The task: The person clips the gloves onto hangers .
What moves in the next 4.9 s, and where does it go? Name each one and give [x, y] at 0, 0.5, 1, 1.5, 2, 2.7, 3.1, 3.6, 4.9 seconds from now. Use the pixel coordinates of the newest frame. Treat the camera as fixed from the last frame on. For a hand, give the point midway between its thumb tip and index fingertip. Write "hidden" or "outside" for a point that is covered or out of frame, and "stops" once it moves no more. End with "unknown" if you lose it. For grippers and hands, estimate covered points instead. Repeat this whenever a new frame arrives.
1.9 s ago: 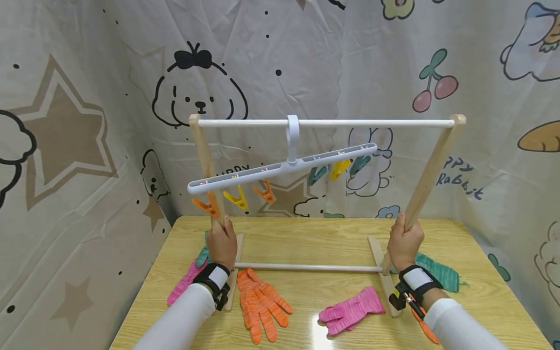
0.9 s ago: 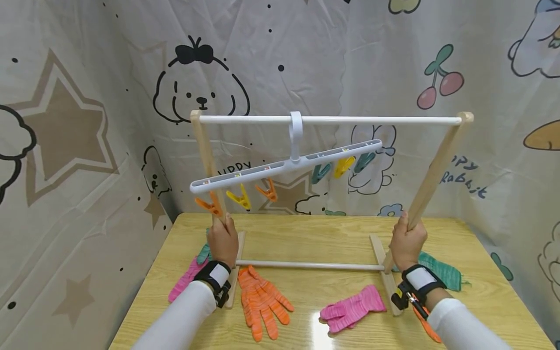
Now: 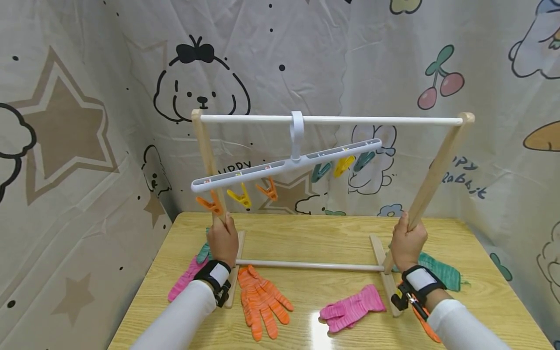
left hand: [223, 212] [223, 213] [223, 213] [224, 214] [224, 214] [227, 217] [228, 217] [227, 221] [220, 242]
right hand: [390, 216] [391, 216] [391, 215] [392, 215] [391, 217] [389, 216] [387, 215] [388, 222] [369, 253]

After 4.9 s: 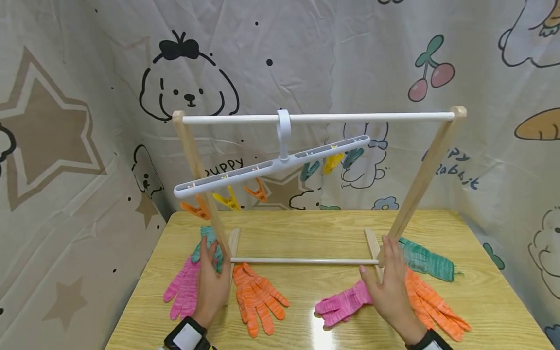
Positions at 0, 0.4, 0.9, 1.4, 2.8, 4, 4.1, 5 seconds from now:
orange knit glove: [257, 296] [257, 296] [257, 296] [258, 297] [251, 308] [251, 286] [251, 285] [237, 274]
left hand: [213, 241] [218, 251] [234, 266] [240, 275] [242, 287] [242, 271] [241, 270] [225, 261]
right hand: [362, 248] [343, 262] [335, 271] [332, 272] [326, 275] [311, 271] [310, 271] [287, 270]

